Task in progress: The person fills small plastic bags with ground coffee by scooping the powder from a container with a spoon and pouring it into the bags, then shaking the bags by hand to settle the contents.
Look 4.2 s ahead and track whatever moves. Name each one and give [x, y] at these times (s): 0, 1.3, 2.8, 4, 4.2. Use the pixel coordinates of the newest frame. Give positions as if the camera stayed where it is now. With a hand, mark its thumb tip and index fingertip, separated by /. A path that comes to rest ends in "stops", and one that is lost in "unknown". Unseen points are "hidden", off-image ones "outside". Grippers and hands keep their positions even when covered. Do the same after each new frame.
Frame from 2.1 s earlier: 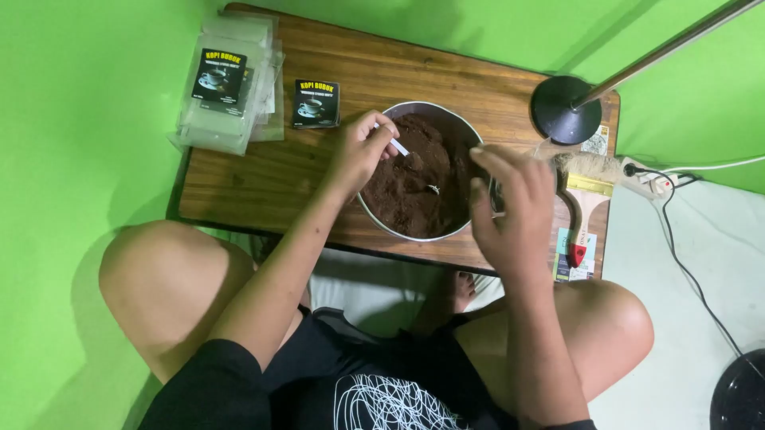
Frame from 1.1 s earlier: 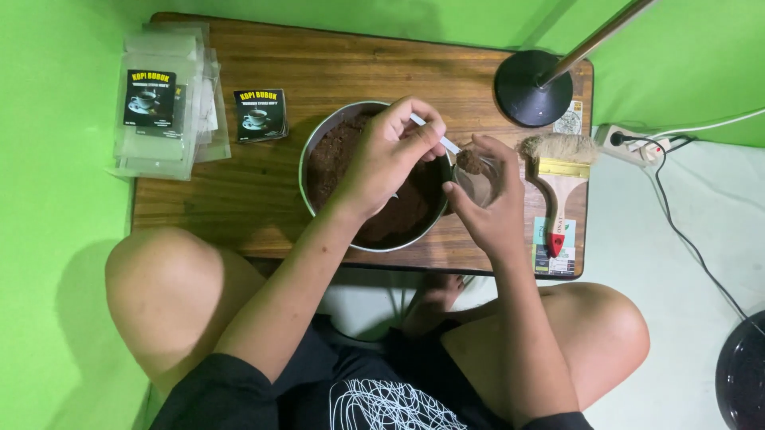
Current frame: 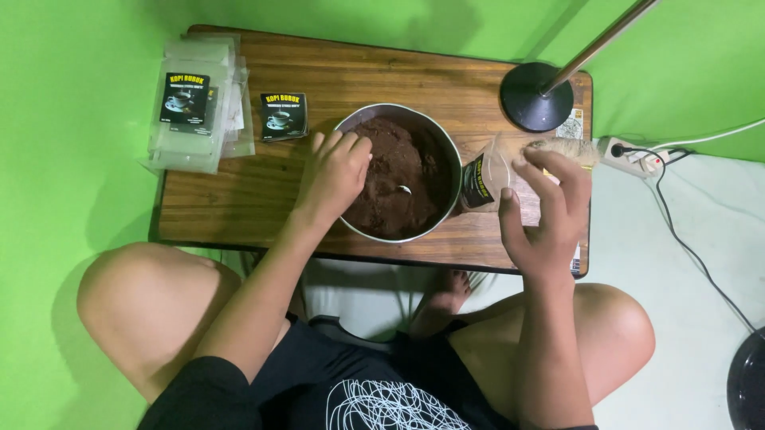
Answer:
small metal spoon: [405, 189] [420, 146] [411, 153] hidden hidden
left hand: [371, 153]/[362, 156] [385, 151]/[387, 156] [386, 152]/[392, 151] [380, 146]/[384, 152] [375, 158]/[379, 157]
right hand: [508, 184]/[512, 156] [426, 155]/[427, 156] [413, 161]/[417, 156] [421, 150]/[423, 153] [426, 155]/[430, 159]

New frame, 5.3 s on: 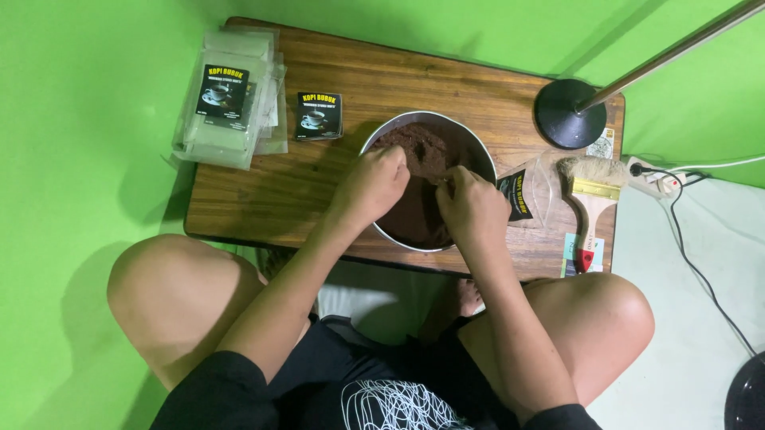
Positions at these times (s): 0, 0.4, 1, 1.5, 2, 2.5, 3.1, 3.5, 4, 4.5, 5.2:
left hand: [403, 167]/[395, 173] [405, 165]/[396, 178] [415, 168]/[411, 179] [417, 157]/[415, 166] [402, 165]/[394, 175] [409, 175]/[404, 184] [417, 159]/[411, 167] [419, 165]/[412, 175] [408, 175]/[407, 179] [401, 165]/[400, 169] [396, 148]/[399, 156]
right hand: [446, 191]/[454, 186] [445, 185]/[451, 178] [441, 181]/[450, 178] [439, 178]/[446, 179] [445, 190]/[449, 192] [444, 190]/[448, 187] [442, 175]/[448, 168] [443, 179]/[448, 176] [444, 185]/[448, 185] [449, 182]/[453, 178] [444, 186]/[448, 181]

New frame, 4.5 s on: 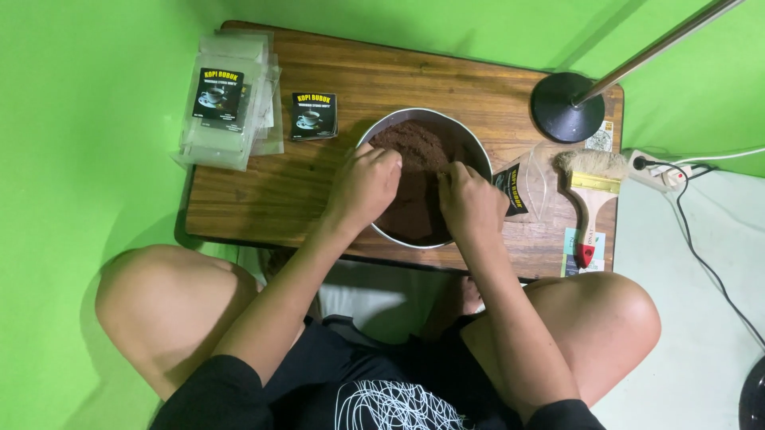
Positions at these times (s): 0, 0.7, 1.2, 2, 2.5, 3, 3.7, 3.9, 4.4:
white plastic spoon: hidden hidden [406, 174] [402, 172] [400, 174] [400, 165] [412, 157] [412, 161] [410, 171]
left hand: [398, 165]/[397, 169] [392, 148]/[395, 156] [404, 164]/[409, 175] [403, 163]/[408, 168] [399, 171]/[406, 176] [394, 149]/[402, 154] [412, 155]/[409, 162] [414, 158]/[416, 164] [411, 162]/[412, 170]

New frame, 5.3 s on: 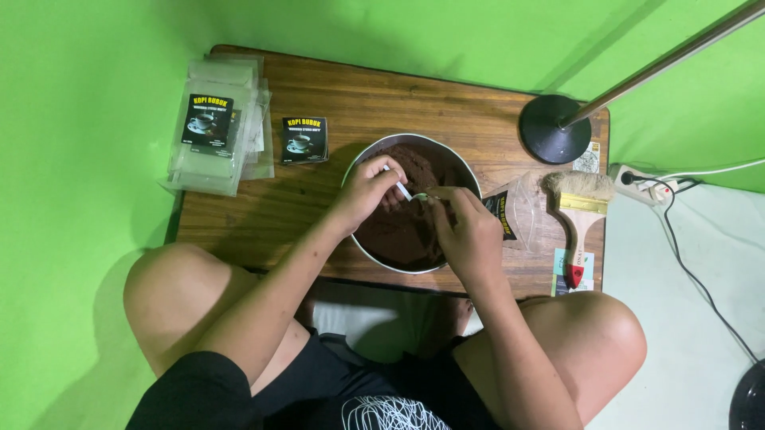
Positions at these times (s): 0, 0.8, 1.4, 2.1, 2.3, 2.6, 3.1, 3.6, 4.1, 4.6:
white plastic spoon: [404, 191] [403, 189] [404, 189] [402, 190] [397, 187] [381, 169] [378, 163] [414, 163] [455, 162] [482, 189]
small metal spoon: [423, 197] [424, 195] [418, 196] [417, 198] [422, 190] [416, 204] [408, 214] [408, 214] [408, 214] hidden
open clear coffee bag with black label: [510, 213] [510, 213] [510, 213] [510, 213] [510, 213] [510, 213] [510, 213] [510, 213] [494, 204] [486, 201]
left hand: [399, 174]/[405, 180] [398, 172]/[405, 179] [401, 173]/[406, 180] [399, 173]/[406, 180] [396, 169]/[403, 176] [377, 150]/[383, 157] [371, 142]/[380, 149] [407, 144]/[414, 150] [445, 137]/[452, 143] [481, 176]/[482, 183]
right hand: [433, 201]/[434, 200] [438, 198]/[437, 196] [429, 199]/[428, 199] [429, 200]/[426, 197] [435, 194]/[432, 189] [425, 201]/[429, 199] [417, 222]/[419, 184] [512, 234]/[555, 179] [463, 217]/[519, 157] [456, 196]/[498, 155]

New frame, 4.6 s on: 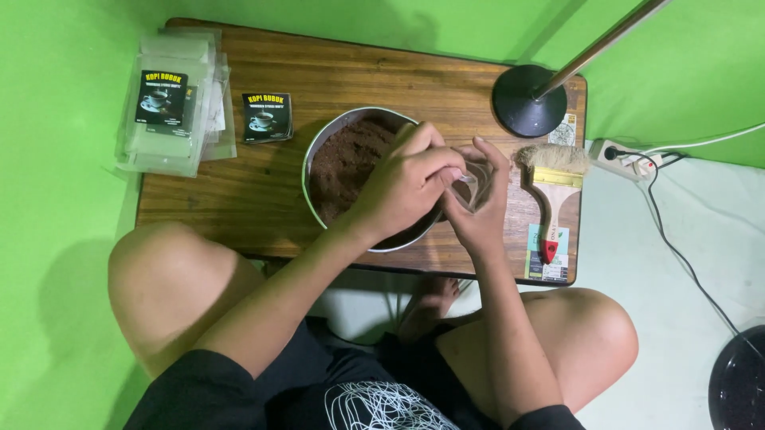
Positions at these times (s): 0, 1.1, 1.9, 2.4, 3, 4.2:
small metal spoon: hidden [397, 198] [405, 191] [409, 187] hidden [402, 185]
open clear coffee bag with black label: [469, 188] [490, 193] stops
left hand: [460, 163]/[461, 170] [363, 188]/[359, 195] [362, 157]/[364, 158] [368, 178]/[368, 188] [367, 187]/[360, 194] [381, 183]/[378, 193]
right hand: [437, 183]/[480, 139] [393, 208]/[397, 184] [422, 164]/[433, 164] [408, 191]/[419, 193] [415, 200]/[427, 199] [398, 193]/[414, 193]

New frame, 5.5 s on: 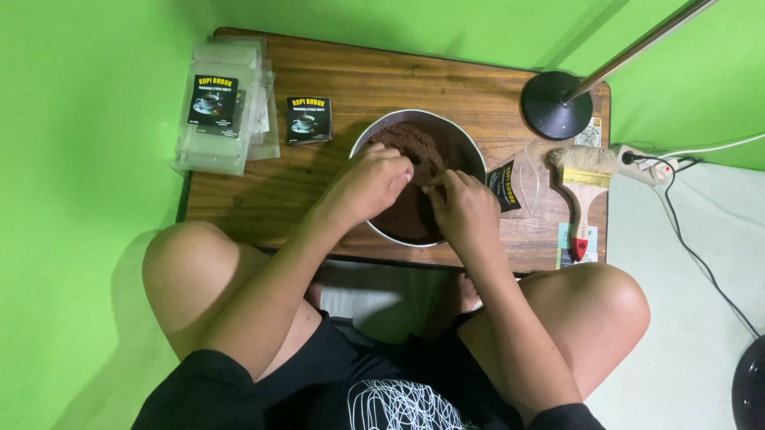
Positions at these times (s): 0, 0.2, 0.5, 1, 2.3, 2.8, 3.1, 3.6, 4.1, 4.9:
small metal spoon: [428, 186] [427, 184] [424, 180] [423, 158] [424, 183] [424, 181] [426, 182] [419, 177] stops
left hand: [407, 175]/[405, 180] [403, 186]/[403, 196] [402, 181]/[401, 190] [401, 148]/[406, 147] [400, 171]/[405, 177] [402, 160]/[407, 163] [404, 165]/[407, 170] [405, 154]/[409, 161] stops
right hand: [429, 194]/[440, 190] [427, 191]/[439, 187] [428, 188]/[437, 182] [423, 164]/[431, 160] [424, 190]/[434, 185] [426, 183]/[437, 181] [426, 188]/[436, 183] [423, 184]/[433, 185] [422, 183]/[438, 189] [420, 183]/[433, 185]

